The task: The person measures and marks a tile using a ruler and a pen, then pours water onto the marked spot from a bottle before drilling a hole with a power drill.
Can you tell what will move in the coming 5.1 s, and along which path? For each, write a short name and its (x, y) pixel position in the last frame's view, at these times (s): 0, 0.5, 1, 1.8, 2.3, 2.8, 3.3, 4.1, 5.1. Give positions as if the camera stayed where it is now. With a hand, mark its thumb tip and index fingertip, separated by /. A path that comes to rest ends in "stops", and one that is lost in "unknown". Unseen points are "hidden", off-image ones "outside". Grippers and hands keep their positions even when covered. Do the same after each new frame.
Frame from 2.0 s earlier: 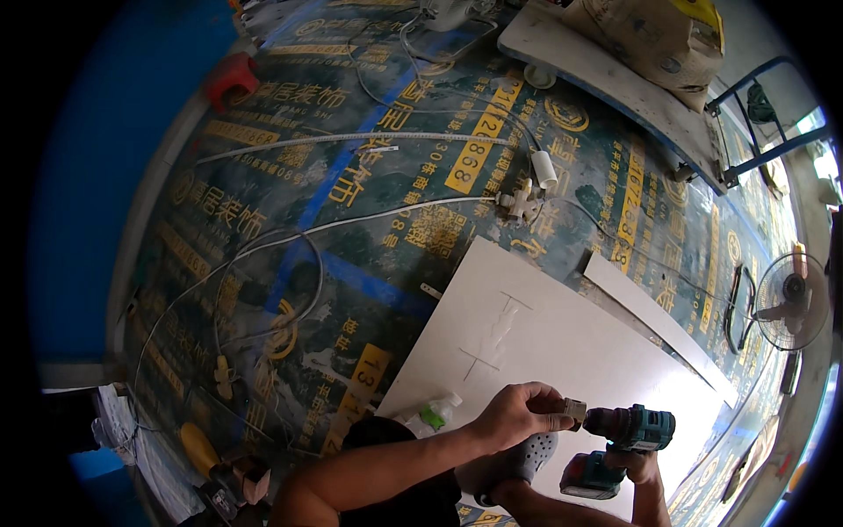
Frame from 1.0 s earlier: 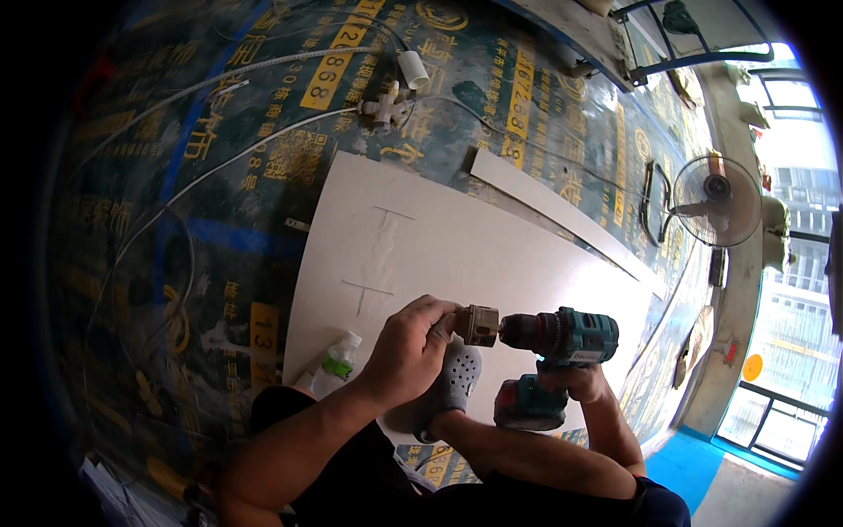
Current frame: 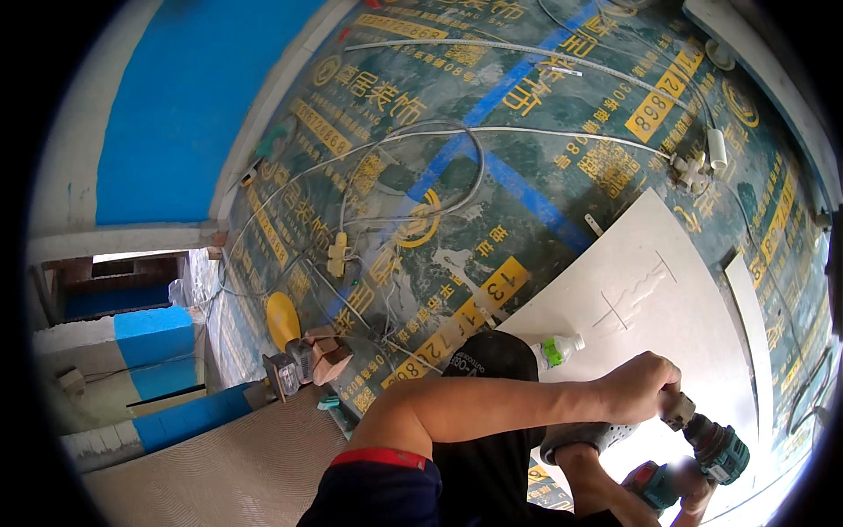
teal cordless drill with hole saw bit: (718, 449) (716, 455) (717, 458) (706, 459) (697, 469) (656, 444) (621, 395) (613, 383) (606, 376)
left hand: (659, 402)/(665, 397) (655, 417)/(661, 408) (651, 415)/(657, 409) (442, 233)/(431, 221) (499, 229)/(478, 208) (502, 227)/(472, 209) stops
right hand: (693, 461)/(695, 450) (695, 460)/(698, 453) (701, 463)/(705, 456) (678, 478)/(686, 462) (664, 488)/(672, 469) (638, 464)/(651, 439) (614, 417)/(636, 400) (606, 406)/(627, 391) (601, 407)/(624, 386)

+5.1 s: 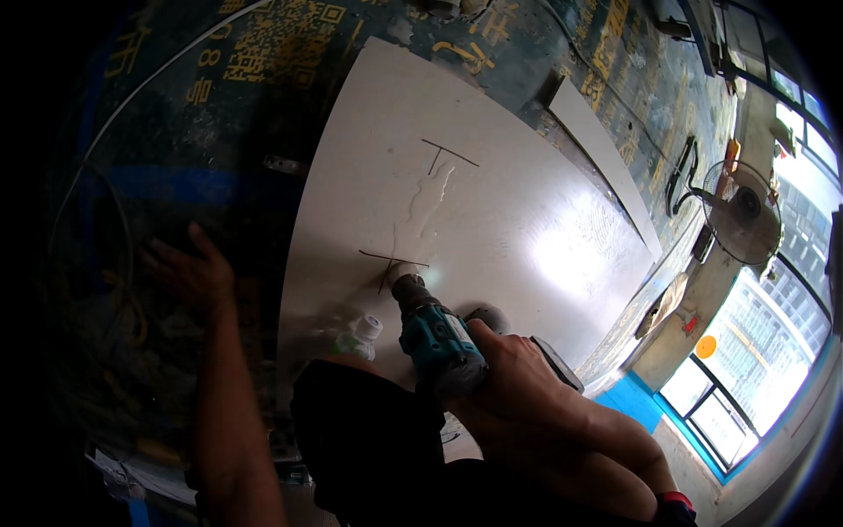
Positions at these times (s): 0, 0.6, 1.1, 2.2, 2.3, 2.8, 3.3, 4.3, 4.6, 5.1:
teal cordless drill with hole saw bit: (439, 345) (440, 345) (438, 344) (438, 343) (437, 344) (487, 347) (495, 349) (430, 339) (428, 333) (426, 329)
left hand: (195, 224)/(147, 237) (196, 223)/(148, 235) (195, 223)/(147, 235) (196, 223)/(147, 235) (196, 224)/(147, 236) (195, 224)/(152, 238) (193, 211)/(147, 219) (460, 366)/(435, 334) (454, 359)/(432, 325) (455, 355)/(427, 321)
right hand: (459, 390)/(470, 343) (459, 389)/(470, 346) (458, 390)/(470, 347) (458, 386)/(469, 345) (458, 387)/(468, 346) (490, 387)/(494, 340) (499, 394)/(496, 349) (458, 375)/(466, 338) stops

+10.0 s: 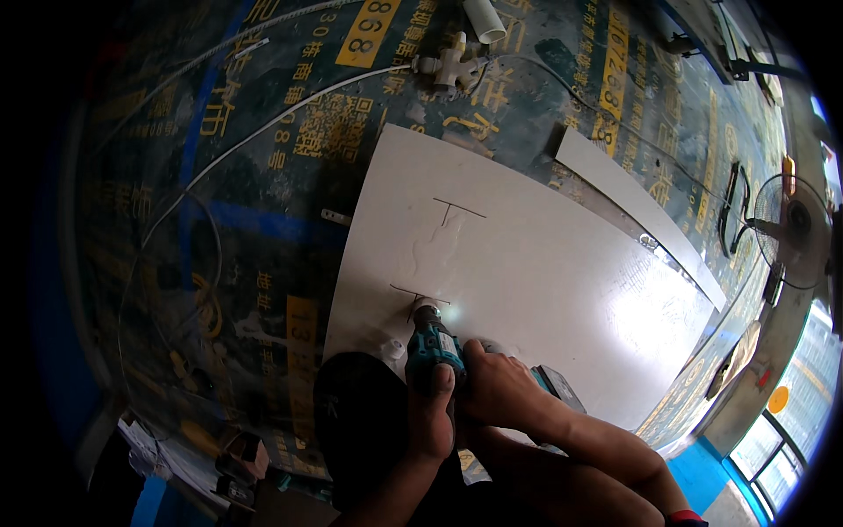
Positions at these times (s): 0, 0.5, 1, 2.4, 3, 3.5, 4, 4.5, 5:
left hand: (442, 368)/(436, 343) (441, 369)/(434, 344) (443, 370)/(434, 344) (402, 334)/(392, 315) (397, 334)/(394, 302) (391, 344)/(383, 317) (393, 351)/(388, 326) (394, 349)/(392, 326) (399, 350)/(395, 325)

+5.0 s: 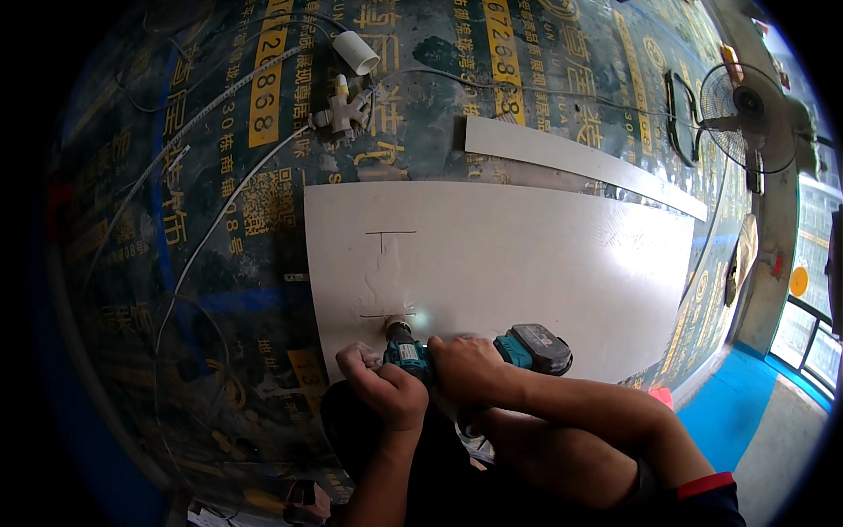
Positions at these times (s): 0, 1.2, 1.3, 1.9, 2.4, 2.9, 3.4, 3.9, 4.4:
teal cordless drill with hole saw bit: (408, 357) (410, 357) (410, 357) (442, 361) (427, 336) stops
left hand: (380, 369)/(369, 350) (381, 370)/(372, 352) (382, 368)/(371, 350) (427, 338)/(399, 323) (455, 333)/(440, 336) (462, 321)/(448, 321) (456, 328)/(447, 327) (461, 329)/(448, 328) (438, 335)/(430, 338)
right hand: (445, 373)/(445, 355) (446, 373)/(445, 356) (446, 373)/(445, 356) (456, 373)/(460, 350) (470, 350)/(473, 336) (471, 351)/(460, 332) (471, 352)/(457, 332) (470, 352)/(469, 334) (476, 348)/(477, 333)

